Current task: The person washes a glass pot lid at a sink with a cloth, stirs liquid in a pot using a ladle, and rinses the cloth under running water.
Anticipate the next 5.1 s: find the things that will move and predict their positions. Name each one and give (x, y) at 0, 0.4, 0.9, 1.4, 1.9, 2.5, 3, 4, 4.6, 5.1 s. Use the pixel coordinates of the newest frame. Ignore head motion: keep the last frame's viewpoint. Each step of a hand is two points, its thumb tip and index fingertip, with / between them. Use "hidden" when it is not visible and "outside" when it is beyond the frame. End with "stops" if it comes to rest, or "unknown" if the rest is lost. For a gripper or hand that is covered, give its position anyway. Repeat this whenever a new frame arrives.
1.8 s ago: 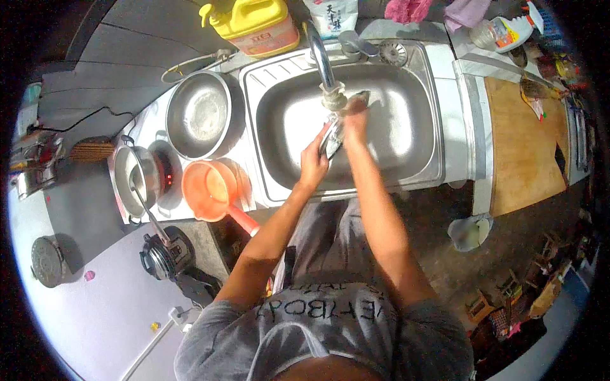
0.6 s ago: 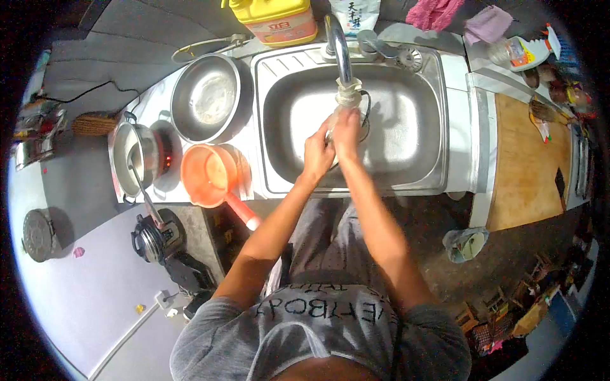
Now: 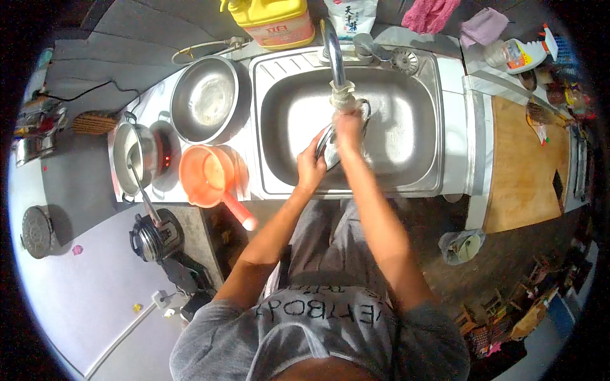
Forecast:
glass pot lid: (343, 133) (346, 133) (339, 116) (357, 127) (361, 125) (345, 125) (343, 127) (330, 130) stops
small brownish dishcloth: hidden (374, 128) (359, 106) (364, 135) hidden hidden (367, 127) hidden hidden hidden
left hand: (318, 150)/(322, 127) (313, 167)/(334, 146) (319, 137)/(317, 118) (310, 121)/(319, 115) (311, 122)/(324, 116) (295, 123)/(310, 117) (303, 116)/(297, 120) (314, 144)/(310, 124) (315, 143)/(300, 122) (312, 151)/(302, 124)
right hand: (344, 104)/(343, 108) (370, 101)/(362, 103) (369, 85)/(360, 87) (373, 140)/(375, 136) (333, 142)/(331, 137) (314, 149)/(315, 134) (368, 121)/(368, 114) (323, 132)/(320, 120) (298, 121)/(303, 98) (314, 147)/(312, 120)

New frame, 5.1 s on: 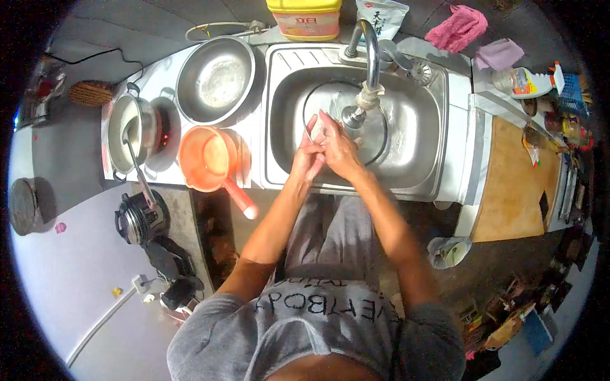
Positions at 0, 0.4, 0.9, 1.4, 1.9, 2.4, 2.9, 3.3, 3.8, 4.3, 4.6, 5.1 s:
glass pot lid: (346, 124) (349, 126) (351, 132) (341, 122) (358, 134) (362, 132) (360, 131) (355, 129) (355, 128) (366, 134) (351, 129) (360, 134)
small brownish dishcloth: hidden hidden hidden (400, 133) (396, 146) (399, 144) (397, 141) (379, 132) (355, 122) (331, 113) hidden hidden
left hand: (324, 145)/(316, 117) (327, 152)/(321, 122) (329, 154)/(324, 124) (312, 151)/(306, 121) (316, 133)/(327, 118) (321, 130)/(336, 115) (316, 128)/(327, 118) (329, 108)/(339, 118) (332, 160)/(334, 123) (337, 165)/(339, 130) (329, 166)/(330, 125) (337, 168)/(337, 129)
right hand: (326, 141)/(329, 115) (379, 98)/(377, 92) (339, 125)/(327, 119) (394, 133)/(395, 123) (409, 130)/(399, 126) (411, 129)/(403, 125) (408, 128)/(401, 123) (357, 154)/(357, 142) (356, 127)/(352, 119) (335, 116)/(331, 109) (359, 140)/(358, 136) (339, 105)/(339, 98)

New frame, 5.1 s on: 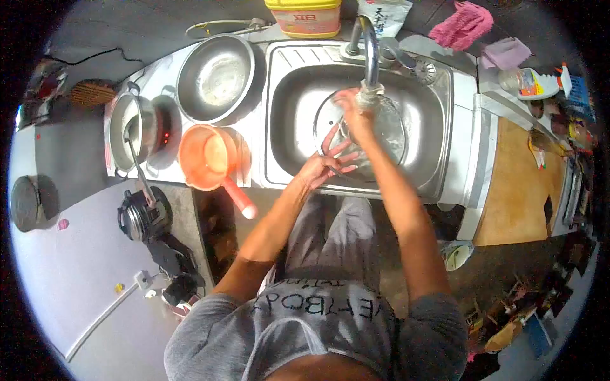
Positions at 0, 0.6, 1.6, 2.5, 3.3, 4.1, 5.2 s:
glass pot lid: (361, 133) (352, 125) (348, 125) (352, 125) (352, 116) (360, 124) (322, 162)
chrome faucet handle: (398, 53) (398, 53) (398, 53) (398, 53) (398, 53) (402, 57) (399, 67)
left hand: (337, 168)/(338, 128) (340, 157)/(336, 129) (334, 166)/(327, 126) (335, 165)/(324, 123) (340, 156)/(330, 116) (338, 149)/(332, 122) (273, 195)/(302, 172)
right hand: (341, 103)/(340, 96) (326, 133)/(322, 127) (354, 151)/(346, 146) (377, 112)/(375, 101) (368, 134)/(361, 126) (422, 88)/(410, 55) (361, 115)/(335, 121)

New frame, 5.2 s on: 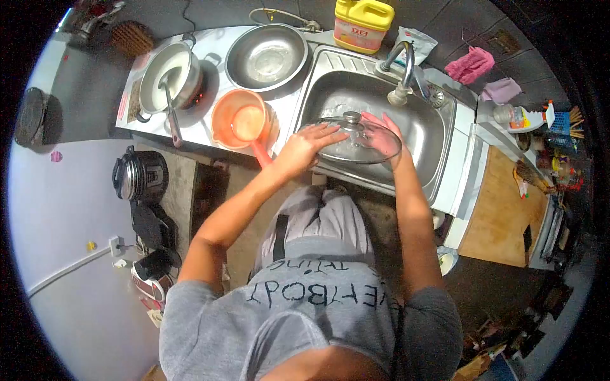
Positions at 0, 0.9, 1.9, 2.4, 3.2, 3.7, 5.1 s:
glass pot lid: (353, 139) (354, 141) (342, 128) (387, 104) (377, 119) (315, 134) (99, 109)
left hand: (313, 152)/(346, 133) (315, 129)/(313, 101) (281, 126)/(284, 109) (298, 144)/(301, 136) (361, 134)/(369, 145) (295, 160)/(314, 176) (100, 112)/(101, 107)
right hand: (386, 113)/(363, 115) (366, 127)/(374, 132) (407, 125)/(401, 118) (453, 129)/(453, 122) (471, 168)/(462, 133) (412, 162)/(416, 150) (134, 88)/(139, 80)

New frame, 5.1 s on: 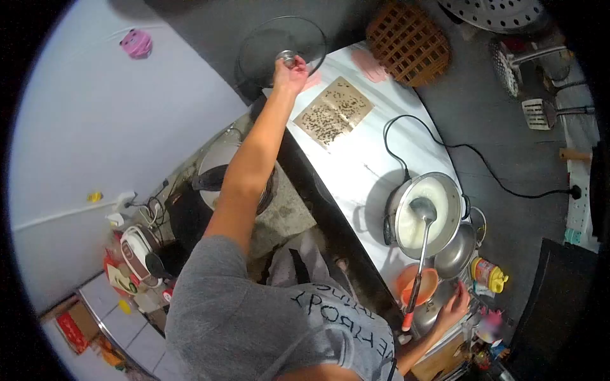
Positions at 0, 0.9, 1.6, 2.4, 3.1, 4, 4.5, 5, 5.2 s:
long metal ladle: (421, 262) (421, 262) (433, 256) (434, 269) (445, 249) (446, 264) (453, 248) (444, 263) (434, 271)
left hand: (280, 59)/(291, 57) (384, 271)/(394, 267) (380, 261)/(378, 252) (394, 232)/(387, 234) (395, 234)/(391, 235) (390, 231)/(387, 232) stops
right hand: (458, 291)/(462, 283) (446, 305)/(454, 299) (431, 292)/(436, 289) (431, 309)/(439, 299) (438, 285)/(445, 279) (453, 296)/(440, 294) (445, 288)/(450, 282) (448, 295)/(446, 292) (449, 293)/(436, 297)

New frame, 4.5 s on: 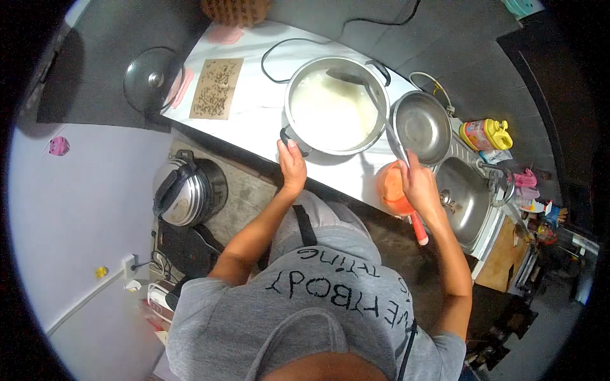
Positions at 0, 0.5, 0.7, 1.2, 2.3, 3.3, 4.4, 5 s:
long metal ladle: (383, 114) (387, 139) (379, 157) (390, 147) (352, 164) (353, 176) (370, 148) (367, 141)
right hand: (403, 163)/(408, 153) (412, 168)/(412, 169) (408, 165)/(397, 180) (418, 170)/(403, 178) (381, 177)/(363, 185) (383, 205)/(377, 211) (400, 186)/(387, 196) (397, 171)/(394, 188)

